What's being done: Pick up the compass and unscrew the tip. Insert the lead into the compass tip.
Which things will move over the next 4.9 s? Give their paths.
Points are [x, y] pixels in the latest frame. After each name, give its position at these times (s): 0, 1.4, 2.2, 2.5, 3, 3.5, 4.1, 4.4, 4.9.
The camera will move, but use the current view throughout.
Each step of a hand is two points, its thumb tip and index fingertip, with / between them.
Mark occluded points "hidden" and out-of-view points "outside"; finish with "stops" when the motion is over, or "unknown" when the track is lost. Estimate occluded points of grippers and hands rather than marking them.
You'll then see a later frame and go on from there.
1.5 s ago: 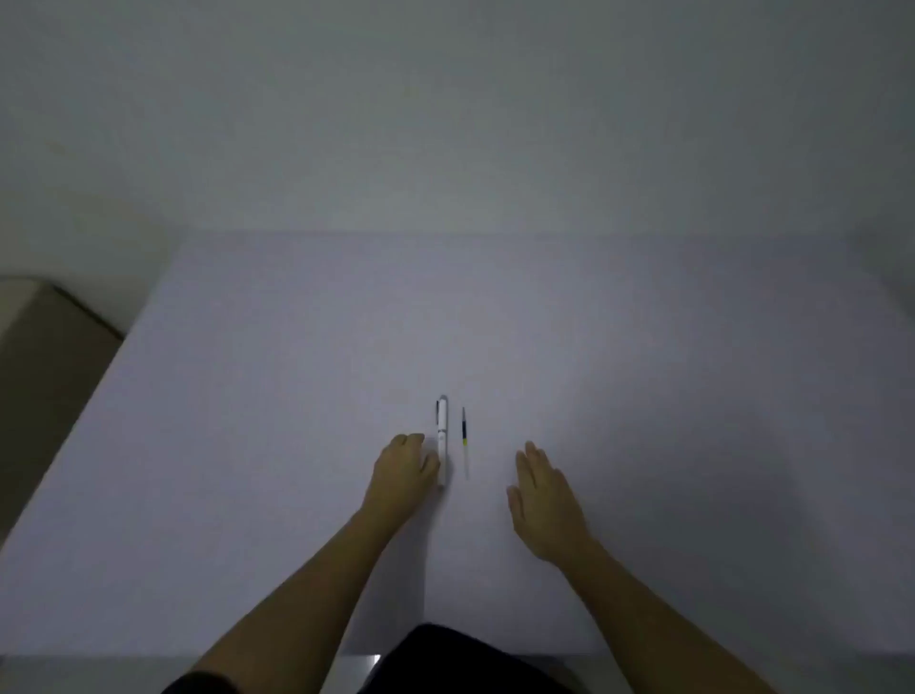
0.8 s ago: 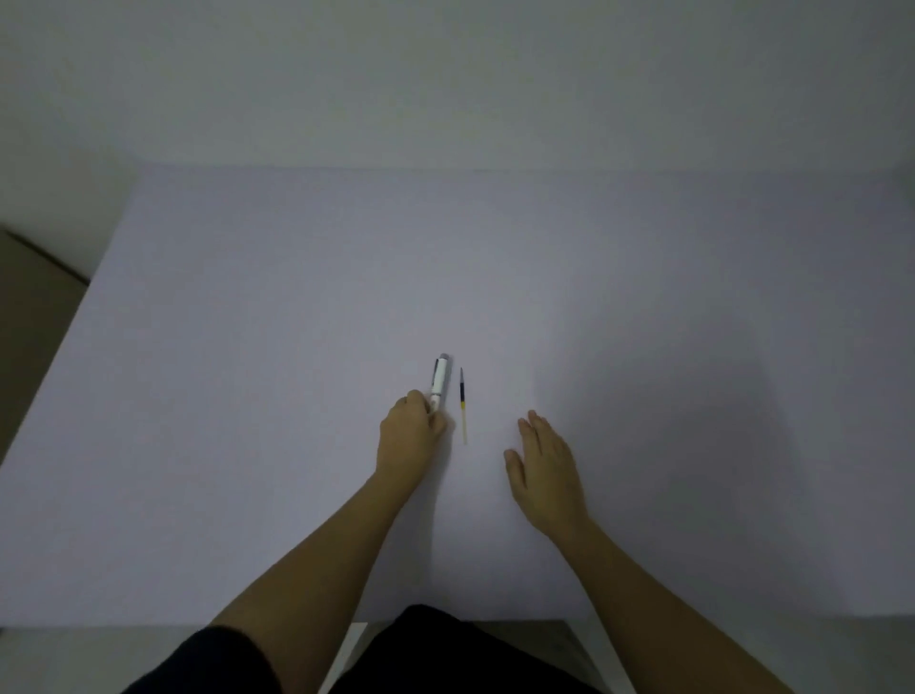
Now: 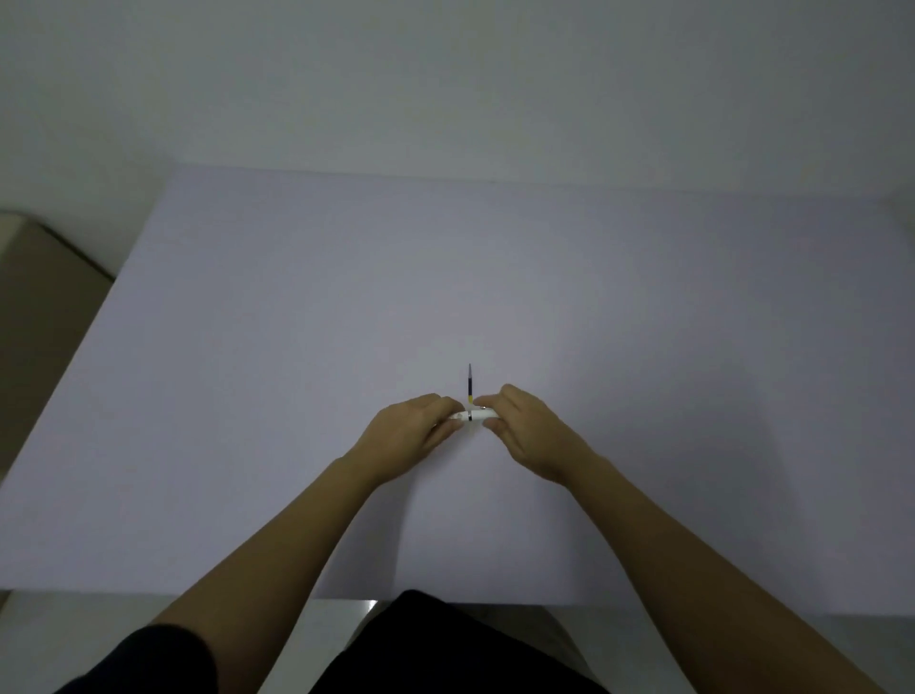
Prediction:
white pen barrel: [446, 418] [424, 394] [431, 388] [447, 387] [454, 397] [454, 401] stops
white pen cap with clip: [488, 415] [500, 392] [494, 404] stops
silver conical pen tip: hidden [453, 368] [458, 359] [479, 360] [492, 380] [497, 388] stops
left hand: [460, 418]/[461, 412] [432, 389]/[449, 379] [440, 382]/[450, 377] [456, 381]/[459, 395] [461, 394]/[465, 404] [462, 397]/[473, 394] [465, 400]/[473, 393] [463, 395]/[471, 392] [469, 398]/[478, 398]
right hand: [488, 417]/[482, 409] [498, 387]/[503, 370] [481, 354]/[472, 369] [472, 353]/[467, 375] [488, 378]/[478, 382] [490, 392]/[487, 388] [487, 384]/[486, 389] [488, 388]/[488, 385] [488, 387]/[489, 376]

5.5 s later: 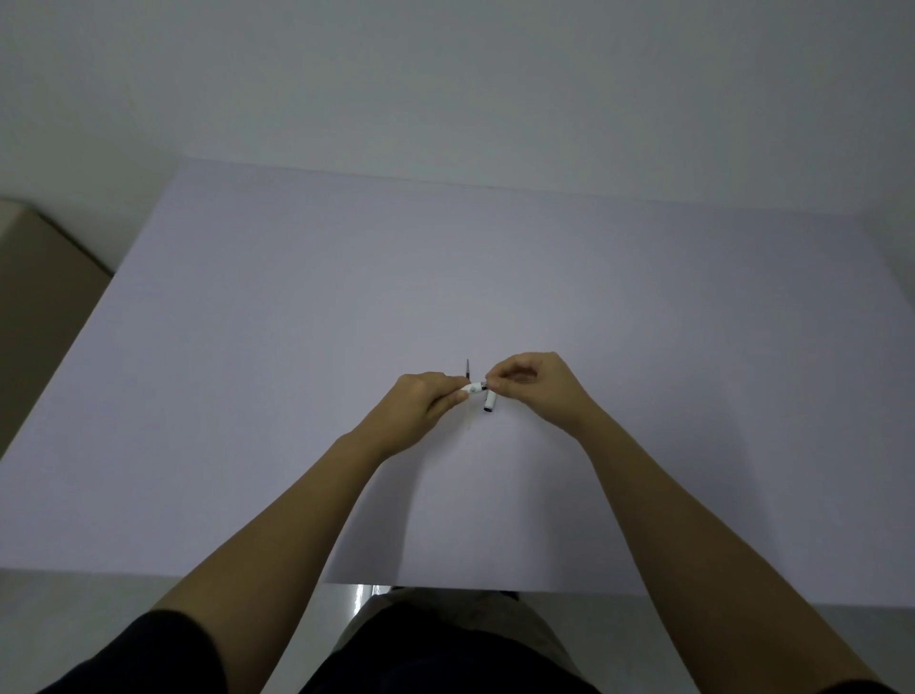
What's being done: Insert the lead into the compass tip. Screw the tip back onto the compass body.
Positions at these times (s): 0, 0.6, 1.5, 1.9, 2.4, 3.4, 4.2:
white pen barrel: [457, 393] [458, 395] [458, 391] [460, 388] [457, 385] [449, 381] [432, 372]
silver conical pen tip: [499, 382] [500, 384] [498, 378] [502, 374] [500, 369] [497, 345] [508, 398]
white refill with black point: hidden hidden hidden hidden hidden [471, 366] [455, 354]
left hand: [464, 389]/[473, 388] [464, 391]/[469, 396] [463, 387]/[472, 389] [466, 386]/[475, 390] [463, 380]/[468, 388] [459, 367]/[474, 370] [441, 362]/[451, 371]
right hand: [487, 383]/[486, 380] [486, 377]/[487, 383] [486, 379]/[486, 376] [490, 373]/[490, 371] [494, 356]/[494, 362] [488, 346]/[490, 327] [500, 395]/[514, 390]

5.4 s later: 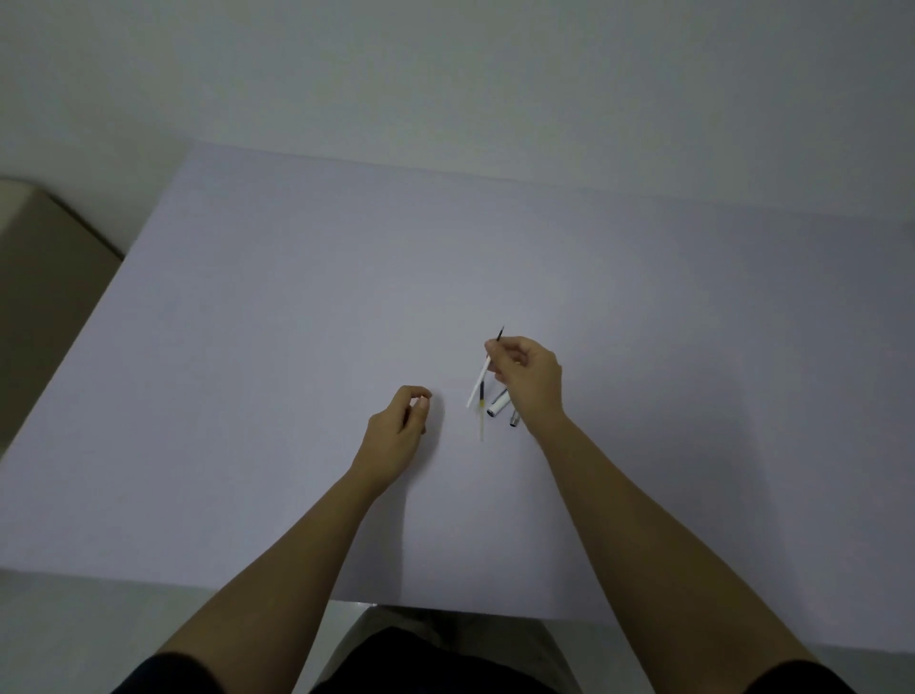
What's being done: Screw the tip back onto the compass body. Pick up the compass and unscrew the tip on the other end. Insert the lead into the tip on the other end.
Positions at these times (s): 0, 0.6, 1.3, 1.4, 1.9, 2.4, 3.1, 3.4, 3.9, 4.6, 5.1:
white pen barrel: [416, 405] [386, 383] [415, 385] [433, 384] [475, 396] [482, 384] [458, 377] [448, 381] [459, 397] [465, 396] [469, 396]
silver conical pen tip: [516, 415] [516, 415] [516, 415] [516, 415] [516, 415] [516, 415] [516, 415] [522, 415] [544, 356] [528, 366] [516, 383]
white refill with black point: [485, 368] [455, 416] [453, 423] stops
clear refill with dark and yellow bands: [482, 402] [478, 385] [474, 366] [490, 355] [550, 364] [526, 377] [488, 361] [474, 362] [493, 388] [501, 395] hidden
left hand: [421, 399]/[432, 400] [390, 373]/[402, 378] [425, 380]/[435, 382] [438, 383]/[452, 380] [479, 390]/[497, 394] [488, 382]/[497, 390] [460, 371]/[474, 375] [450, 374]/[464, 377] [462, 391]/[475, 397] [469, 390]/[481, 396] [474, 393]/[490, 389]
right hand: [490, 343]/[490, 350] [454, 375]/[470, 373] [499, 338]/[501, 328] [518, 330]/[521, 320] [570, 335]/[579, 327] [544, 346]/[550, 340] [529, 394]/[537, 396] [524, 413]/[532, 403] [543, 353]/[551, 347] [525, 362]/[533, 355] [517, 380]/[514, 377]

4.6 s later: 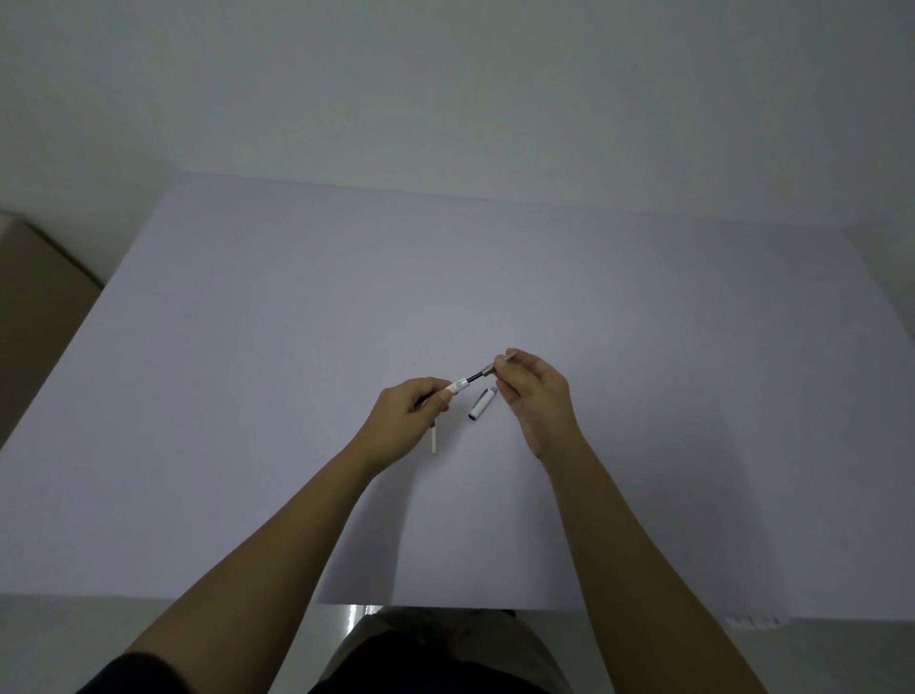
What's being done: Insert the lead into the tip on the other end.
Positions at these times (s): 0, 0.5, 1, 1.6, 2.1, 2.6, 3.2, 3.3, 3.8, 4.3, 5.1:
white pen barrel: [442, 395] [445, 395] [450, 391] [451, 389] [449, 387] [453, 388] stops
silver conical pen tip: [499, 363] [489, 379] [497, 376] [497, 374] [495, 372] [499, 372] [501, 370] stops
left hand: [445, 389]/[457, 394] [450, 392]/[465, 388] [456, 388]/[471, 384] [454, 388]/[469, 383] [454, 386]/[468, 381] [458, 385]/[473, 382] [460, 383]/[475, 380] stops
right hand: [497, 360]/[503, 354] [489, 377]/[487, 374] [494, 369]/[483, 369] [490, 365]/[482, 379] [493, 368]/[482, 371] [492, 370]/[483, 378] [496, 368]/[488, 370] [498, 367]/[489, 366] [496, 367]/[488, 375] [496, 367]/[486, 367] [505, 363]/[492, 362]

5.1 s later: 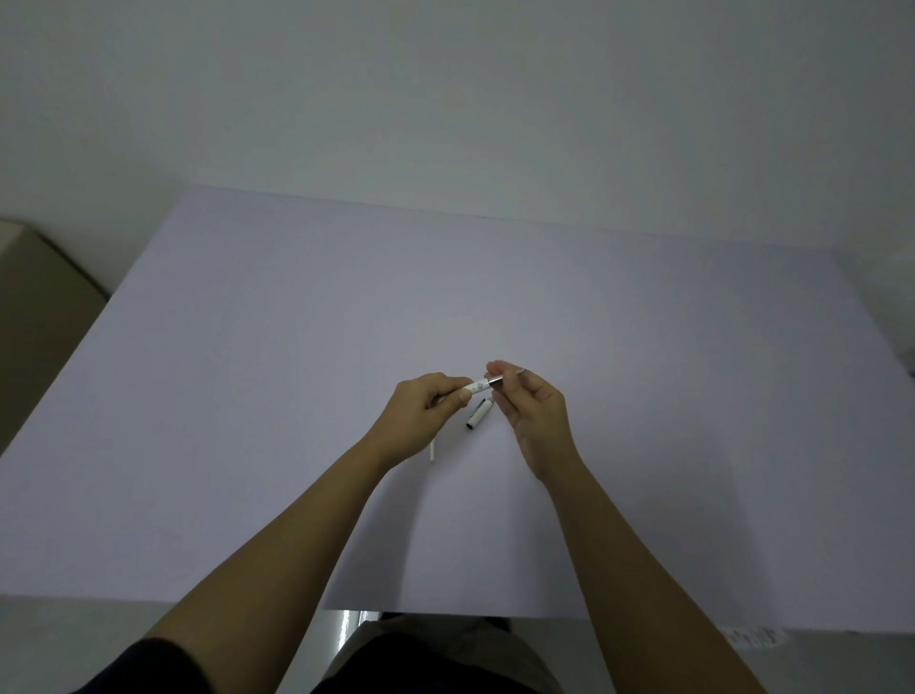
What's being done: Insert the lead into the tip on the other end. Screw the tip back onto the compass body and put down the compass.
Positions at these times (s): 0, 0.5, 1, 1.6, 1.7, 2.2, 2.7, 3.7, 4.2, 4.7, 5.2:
white pen barrel: [459, 393] [462, 390] [463, 391] [459, 379] [453, 377] [413, 367] [429, 403] [445, 388] [446, 408] [409, 431] [412, 428]
white pen cap with clip: [479, 414] [479, 414] [479, 414] [479, 414] [479, 414] [480, 412] [501, 370] [490, 366] [485, 379] [415, 394] [414, 395]
silver conical pen tip: [506, 378] [507, 373] [510, 377] [503, 362] [495, 355] [453, 342] [468, 386] hidden hidden hidden hidden
left hand: [466, 390]/[481, 387] [468, 387]/[483, 385] [470, 389]/[485, 387] [462, 378]/[474, 371] [458, 376]/[469, 373] [414, 365]/[427, 368] [434, 400]/[443, 401] [448, 386]/[454, 394] [452, 405]/[450, 416] [409, 423]/[400, 449] [412, 422]/[402, 434]
right hand: [503, 372]/[490, 370] [505, 372]/[494, 363] [504, 372]/[493, 368] [497, 354]/[485, 356] [503, 352]/[485, 354] [472, 400]/[493, 403] [499, 361]/[495, 360] [493, 361]/[494, 358] [476, 375]/[474, 376] [471, 436]/[484, 410] [467, 452]/[483, 420]

